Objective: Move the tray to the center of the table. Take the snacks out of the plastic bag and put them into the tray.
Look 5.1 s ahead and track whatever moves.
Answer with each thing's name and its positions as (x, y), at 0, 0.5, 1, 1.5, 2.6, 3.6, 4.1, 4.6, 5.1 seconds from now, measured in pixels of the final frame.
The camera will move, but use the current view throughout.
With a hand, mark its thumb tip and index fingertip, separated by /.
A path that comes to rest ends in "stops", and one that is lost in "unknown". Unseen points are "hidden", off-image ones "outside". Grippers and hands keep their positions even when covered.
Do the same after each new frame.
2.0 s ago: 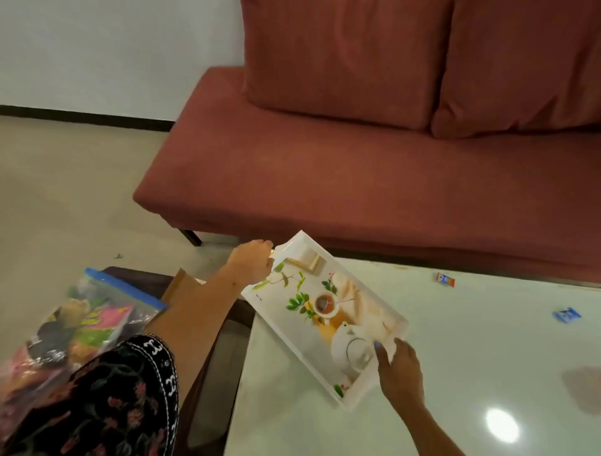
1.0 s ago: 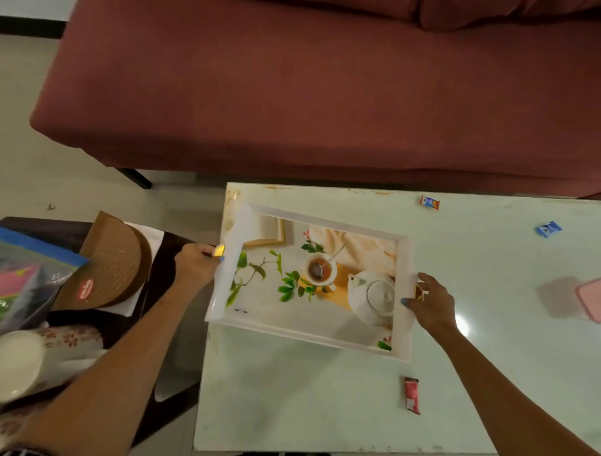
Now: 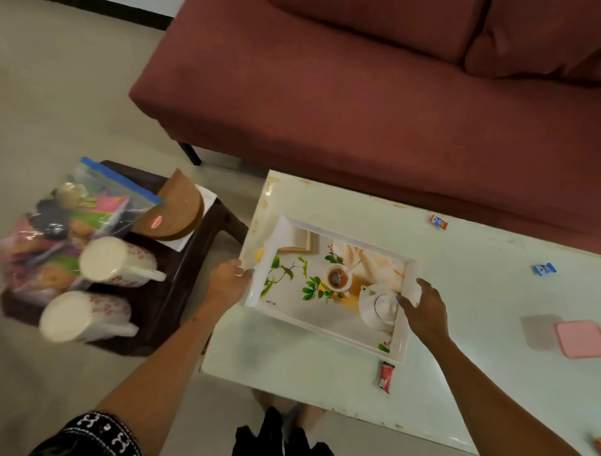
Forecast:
clear zip bag with blue seal: (73, 226) (73, 226) (125, 226) (144, 238) (318, 251) (322, 287) (327, 295) (346, 306) (339, 331)
green snack packet: (71, 196) (71, 196) (72, 190) (88, 193) hidden hidden (344, 298) (360, 321) (343, 324)
pink snack packet: (99, 214) (99, 214) (123, 211) (136, 219) hidden hidden (324, 358) (357, 390) (323, 448)
black and orange snack packet: (39, 228) (39, 228) (58, 229) (86, 235) hidden hidden hidden hidden hidden
pink snack packet: (52, 273) (52, 273) (47, 269) (82, 270) hidden hidden hidden hidden hidden
left hand: (253, 268)/(242, 264) (107, 366)/(112, 353) outside (31, 273)/(45, 274) (291, 219)/(282, 216) (339, 299)/(333, 310) (307, 308)/(311, 305) (363, 330)/(369, 294) (323, 371)/(342, 325)
right hand: (398, 296)/(419, 280) (278, 252)/(291, 236) (118, 199)/(136, 197) (113, 186)/(125, 184) (328, 261)/(315, 267) (336, 297)/(340, 309) (411, 312)/(405, 303) (373, 310)/(381, 321) (320, 339)/(343, 346)

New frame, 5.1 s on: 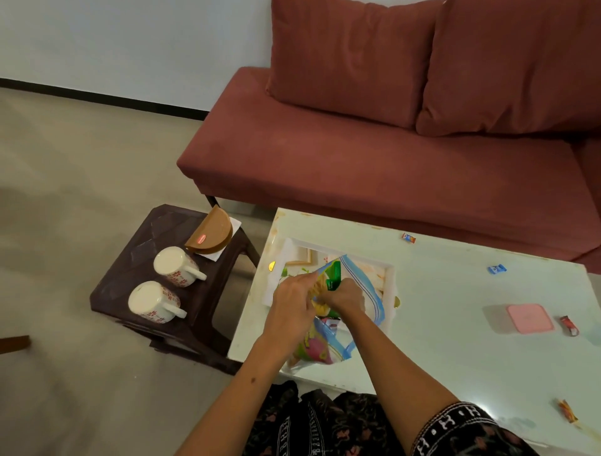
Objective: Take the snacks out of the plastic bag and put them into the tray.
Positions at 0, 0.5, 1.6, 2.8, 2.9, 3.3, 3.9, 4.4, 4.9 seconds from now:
clear zip bag with blue seal: (333, 315) (333, 282) (345, 289) (347, 288) (346, 284) (343, 279) (365, 282) (344, 293) (319, 277)
green snack packet: (328, 285) (386, 235) (393, 307) stops
pink snack packet: (316, 346) (328, 296) (330, 301) (416, 250) (421, 249) (386, 273) (395, 276) stops
black and orange snack packet: hidden hidden hidden hidden hidden (315, 285) hidden hidden (404, 228)
pink snack packet: hidden hidden hidden (339, 298) (340, 294) (340, 290) (346, 307) (330, 313) (310, 293)
left hand: (310, 288)/(320, 263) (310, 278)/(306, 258) (309, 288)/(313, 266) (311, 286)/(316, 264) (308, 283)/(313, 260) (303, 281)/(310, 261) (320, 289)/(326, 265) (313, 308)/(316, 276) (292, 288)/(290, 262)
right hand: (313, 296)/(328, 296) (390, 237)/(396, 235) (418, 296)/(428, 292) (419, 254)/(415, 253) (423, 253)/(421, 250) (386, 277)/(391, 279) (317, 293)/(323, 301) (323, 290)/(324, 296) (446, 222)/(454, 211)

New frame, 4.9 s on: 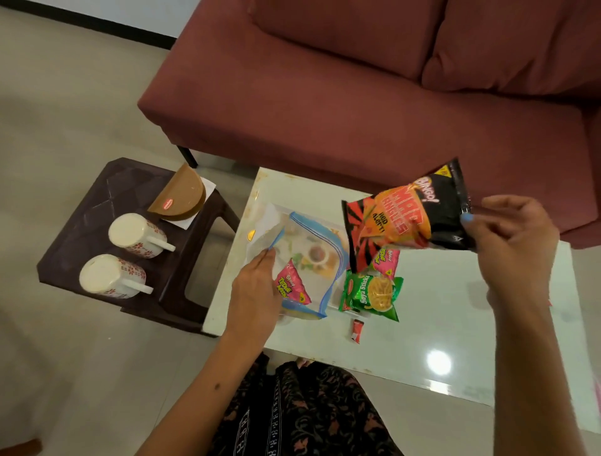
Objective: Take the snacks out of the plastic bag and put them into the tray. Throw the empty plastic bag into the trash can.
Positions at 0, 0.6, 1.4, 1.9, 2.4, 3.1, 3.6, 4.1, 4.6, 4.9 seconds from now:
clear zip bag with blue seal: (302, 265) (295, 261) (351, 291) (301, 256) (290, 251) (337, 249) (321, 275) (342, 322) (452, 427) (540, 406)
black and orange snack packet: (408, 216) (351, 275) (350, 278) stops
pink snack packet: (291, 285) (285, 277) (316, 292) (370, 233) (351, 240) (359, 245) stops
left hand: (271, 278)/(269, 246) (255, 265)/(258, 239) (302, 290)/(314, 259) (266, 265)/(268, 236) (251, 260)/(253, 232) (274, 250)/(294, 230) (321, 288)/(318, 277) (359, 382)/(353, 357) outside outside
right hand: (463, 214)/(476, 202) (374, 289)/(366, 283) (320, 291)/(330, 282) (398, 216)/(401, 223) (365, 240)/(363, 245) unknown

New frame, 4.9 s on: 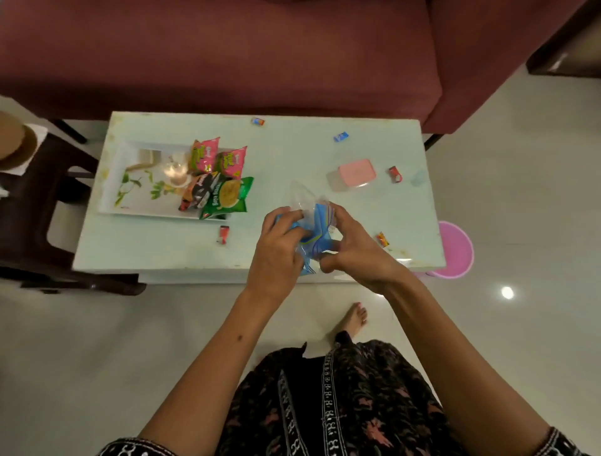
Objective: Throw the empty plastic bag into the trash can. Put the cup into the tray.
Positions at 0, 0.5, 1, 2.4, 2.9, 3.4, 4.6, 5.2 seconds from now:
clear zip bag with blue seal: (313, 228) (430, 194) (438, 216) (447, 234) (447, 234) (447, 234) hidden hidden
left hand: (299, 240)/(313, 229) (444, 195)/(448, 179) (464, 199)/(466, 184) (397, 160)/(384, 151) (221, 159)/(209, 144) (42, 224)/(35, 212) outside outside
right hand: (324, 264)/(317, 202) (447, 194)/(462, 154) (464, 223)/(465, 201) (453, 154)/(449, 151) (296, 129)/(291, 127) (125, 187)/(129, 173) outside outside

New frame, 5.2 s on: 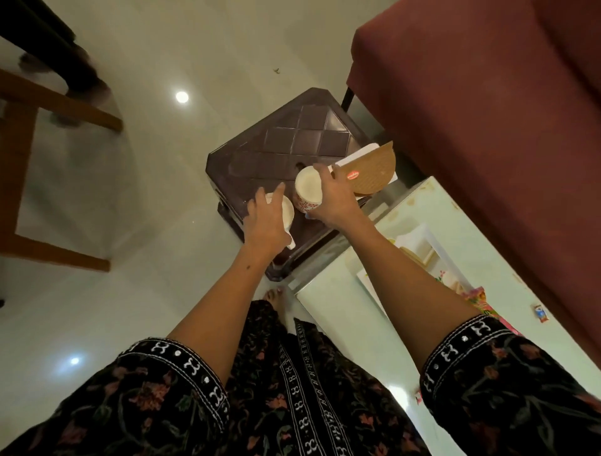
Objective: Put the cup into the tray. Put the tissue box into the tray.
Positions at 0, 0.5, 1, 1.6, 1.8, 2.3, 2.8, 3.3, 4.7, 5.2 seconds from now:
white mug with red flowers: (278, 212) (284, 223) (381, 289) (425, 308) (425, 306) (425, 308) (420, 312) stops
white mug with red flowers: (310, 188) (313, 200) (412, 257) (444, 287) (443, 287) (446, 285) (450, 291) stops
brown semicircular tissue holder: (369, 171) (369, 171) (369, 171) (369, 171) (369, 171) (369, 171) (369, 171) (369, 169) (408, 266) (404, 264)
left hand: (289, 239)/(280, 187) (289, 246)/(284, 202) (393, 318)/(386, 272) (428, 328)/(428, 291) (428, 327)/(428, 291) (434, 332)/(429, 285) (364, 257)/(352, 234) (335, 215)/(332, 204) (399, 272)/(398, 272) (391, 264)/(393, 258)
right hand: (305, 215)/(315, 167) (309, 218)/(310, 174) (419, 283)/(419, 239) (449, 309)/(446, 272) (446, 309)/(446, 273) (451, 310)/(452, 268) (395, 226)/(404, 219) (366, 186)/(370, 194) (412, 279)/(417, 275) (407, 282)/(419, 276)

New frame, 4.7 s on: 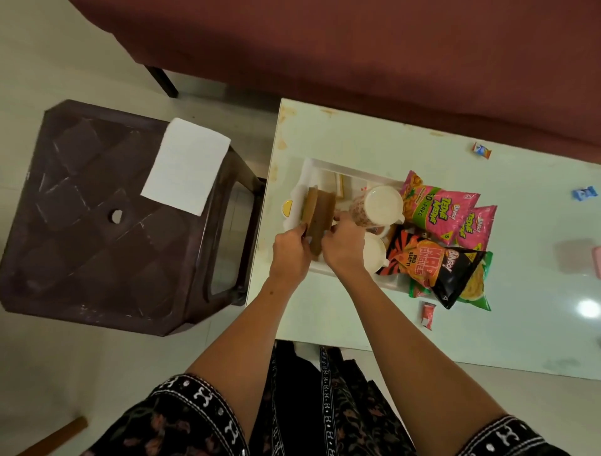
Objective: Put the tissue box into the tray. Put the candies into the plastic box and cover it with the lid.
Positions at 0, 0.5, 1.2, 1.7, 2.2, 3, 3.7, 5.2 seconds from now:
white serving tray with tea print: (366, 226) (366, 226) (366, 226) (366, 226) (366, 226) (366, 226) (366, 226) (465, 246)
green snack packet: (472, 285) (472, 285) (472, 285) (472, 285) (472, 285) (472, 285) (472, 285) (589, 293)
pink snack packet: (475, 227) (475, 227) (475, 227) (475, 227) (475, 227) (475, 227) (475, 227) outside
black and orange snack packet: (432, 263) (432, 263) (432, 263) (432, 263) (432, 263) (432, 263) (432, 263) (548, 279)
pink snack packet: (438, 208) (438, 208) (438, 208) (438, 208) (438, 208) (438, 208) (438, 208) (541, 221)
white mug with red flowers: (370, 252) (370, 252) (370, 252) (370, 252) (370, 252) (370, 252) (370, 252) (460, 271)
white mug with red flowers: (378, 207) (378, 207) (378, 207) (378, 207) (378, 207) (378, 207) (378, 207) (480, 221)
brown semicircular tissue holder: (317, 218) (314, 218) (314, 217) (314, 217) (314, 217) (314, 217) (314, 217) (415, 243)
white paper tissue: (186, 166) (186, 166) (201, 165) (285, 203) (324, 219) (317, 226) (311, 225) (403, 244)
left hand: (307, 237)/(309, 234) (295, 233)/(295, 224) (190, 181)/(159, 173) (269, 224)/(271, 213) (312, 246)/(310, 233) (314, 263)/(312, 248) (274, 224)/(265, 233) (386, 235)/(377, 223)
right hand: (326, 232)/(331, 221) (325, 238)/(334, 220) (199, 182)/(221, 183) (287, 225)/(293, 227) (323, 253)/(329, 238) (320, 277)/(319, 253) (483, 295)/(480, 294) (554, 264)/(551, 267)

